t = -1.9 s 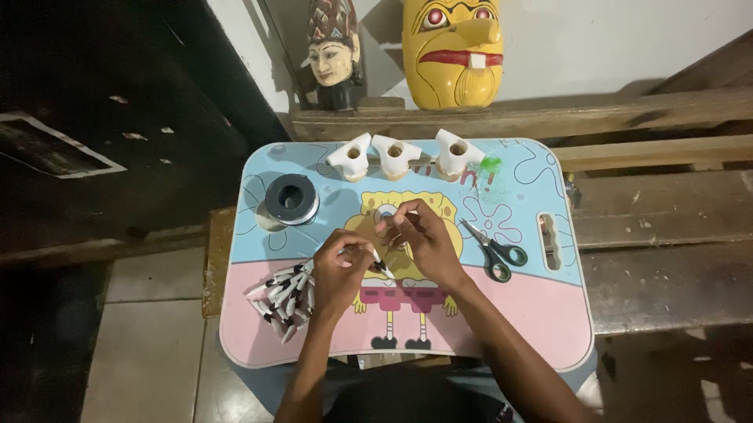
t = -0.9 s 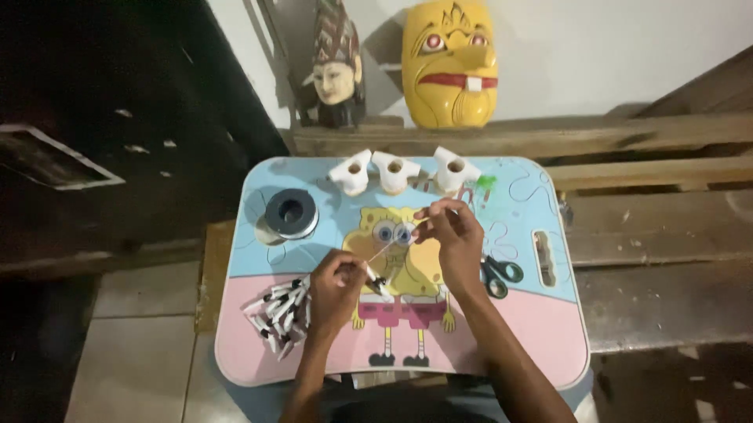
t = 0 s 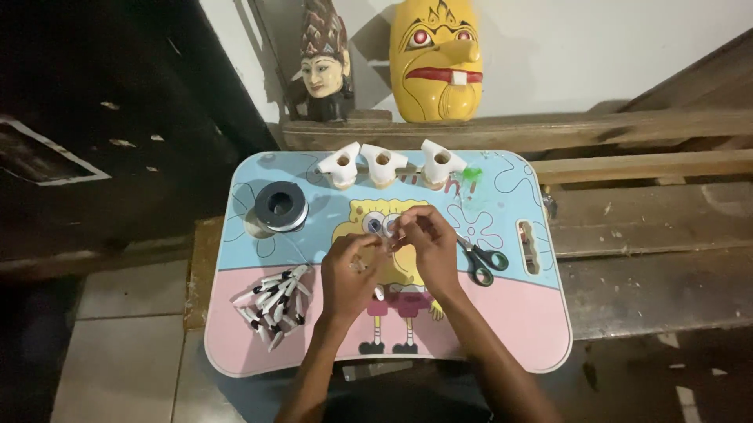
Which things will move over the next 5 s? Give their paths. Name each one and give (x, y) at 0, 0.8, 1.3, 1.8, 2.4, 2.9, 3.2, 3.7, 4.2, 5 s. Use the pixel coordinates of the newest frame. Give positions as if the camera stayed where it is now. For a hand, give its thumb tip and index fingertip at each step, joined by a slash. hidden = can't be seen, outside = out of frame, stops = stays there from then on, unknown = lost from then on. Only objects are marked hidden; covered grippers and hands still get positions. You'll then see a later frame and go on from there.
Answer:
thin white string: (389, 240) (390, 239) (371, 244) (358, 244) (351, 245) (356, 239) (357, 239) (359, 237) (357, 242) (361, 249)
left hand: (382, 251)/(381, 241) (375, 252)/(374, 248) (368, 255)/(371, 252) (358, 248)/(357, 238) (338, 246)/(334, 246) (347, 248)/(345, 246) (353, 244)/(353, 241) (358, 248)/(356, 244) (353, 248)/(348, 227) (352, 257)/(360, 254)
right hand: (402, 216)/(399, 217) (424, 215)/(421, 215) (377, 252)/(369, 238) (362, 254)/(352, 245) (369, 249)/(362, 245) (368, 245)/(363, 237) (367, 245)/(359, 234) (366, 243)/(362, 236) (364, 250)/(356, 246) (366, 256)/(360, 250)

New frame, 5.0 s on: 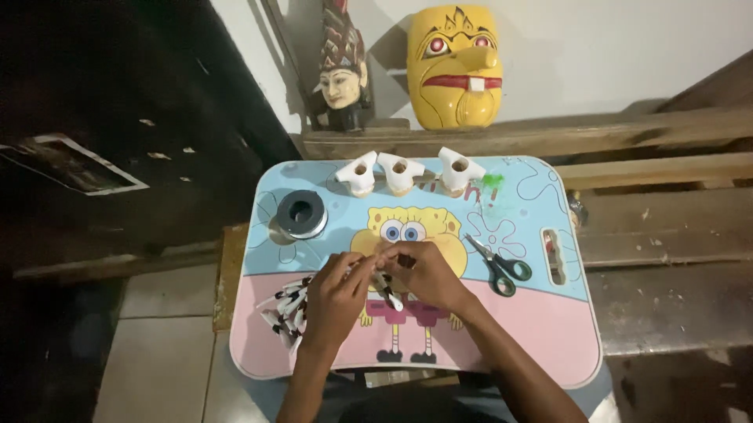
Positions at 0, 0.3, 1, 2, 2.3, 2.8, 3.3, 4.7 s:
left hand: (367, 266)/(375, 263) (369, 261)/(373, 264) (369, 264)/(373, 260) (375, 270)/(369, 253) (377, 269)/(371, 254) (371, 264)/(367, 256) (372, 266)/(370, 255) (374, 254)/(371, 242)

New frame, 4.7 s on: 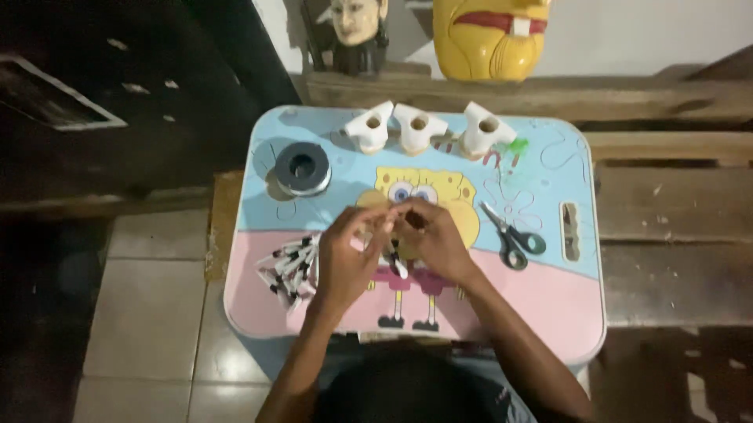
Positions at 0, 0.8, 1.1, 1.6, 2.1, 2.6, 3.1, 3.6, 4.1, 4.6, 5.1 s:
thin white string: (392, 215) (385, 214) (386, 218) (384, 218) (386, 215) (386, 215) (376, 223) (376, 228) (379, 232) (377, 231) (372, 224)
left hand: (391, 224)/(388, 210) (365, 226)/(366, 225) (376, 225)/(376, 220) (381, 227)/(383, 221) (374, 219)/(380, 217) (367, 220)/(373, 222) (358, 220)/(363, 225) (378, 230)/(379, 208) (368, 232)/(377, 236) (366, 238)/(370, 236) (353, 233)/(355, 231)
right hand: (395, 219)/(387, 214) (404, 214)/(397, 210) (398, 220)/(394, 213) (392, 225)/(391, 218) (398, 216)/(396, 218) (402, 208)/(400, 185) (385, 233)/(385, 239) (381, 228)/(371, 229) (378, 235)/(379, 243) (384, 231)/(383, 235) (389, 227)/(385, 227)

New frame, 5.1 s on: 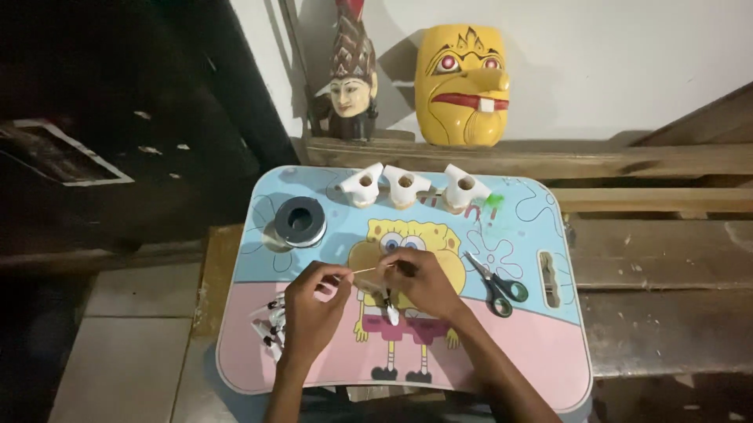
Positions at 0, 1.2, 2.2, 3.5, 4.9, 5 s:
thin white string: (366, 270) (377, 261) stops
left hand: (349, 278)/(350, 277) (374, 271)/(376, 266) (374, 267)/(376, 269) (375, 276)/(377, 269) (382, 269)/(381, 267) (380, 270)/(379, 268)

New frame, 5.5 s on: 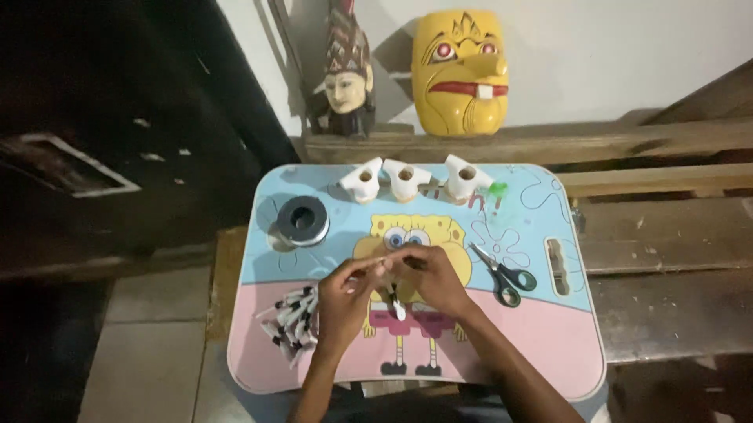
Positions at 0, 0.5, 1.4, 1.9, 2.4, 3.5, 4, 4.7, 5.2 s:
left hand: (381, 270)/(380, 258) (363, 266)/(367, 263) (375, 266)/(377, 265) (375, 267)/(377, 260) (380, 267)/(379, 265) (391, 273)/(386, 265) (380, 268)/(374, 265) (370, 260)/(367, 255) (380, 266)/(376, 262)

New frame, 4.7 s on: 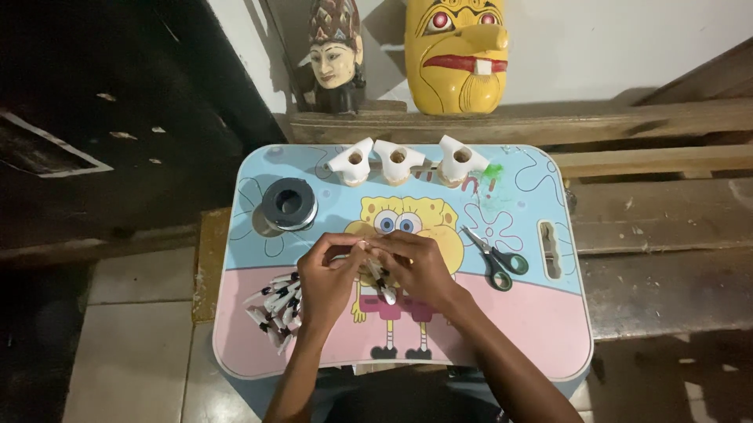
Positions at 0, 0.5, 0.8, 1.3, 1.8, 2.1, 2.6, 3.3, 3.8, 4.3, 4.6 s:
thin white string: (365, 244) (374, 249) (376, 257) (372, 263) (373, 255) (376, 254) (376, 254) (374, 252) (375, 250) (367, 246) (366, 244)
left hand: (361, 249)/(358, 244) (372, 255)/(368, 251) (374, 262)/(370, 255) (372, 267)/(365, 261) (372, 259)/(374, 251) (378, 262)/(374, 255) (376, 263)/(373, 253) (370, 253)/(375, 250) (380, 263)/(377, 255) (361, 246)/(361, 244) (354, 243)/(358, 239)
right hand: (376, 251)/(364, 238) (381, 249)/(370, 238) (378, 252)/(364, 242) (377, 263)/(367, 254) (381, 256)/(379, 251) (383, 254)/(380, 251) (383, 250)/(378, 247) (382, 249)/(376, 247) (379, 249)/(367, 245) (378, 255)/(374, 250) (380, 256)/(375, 250)

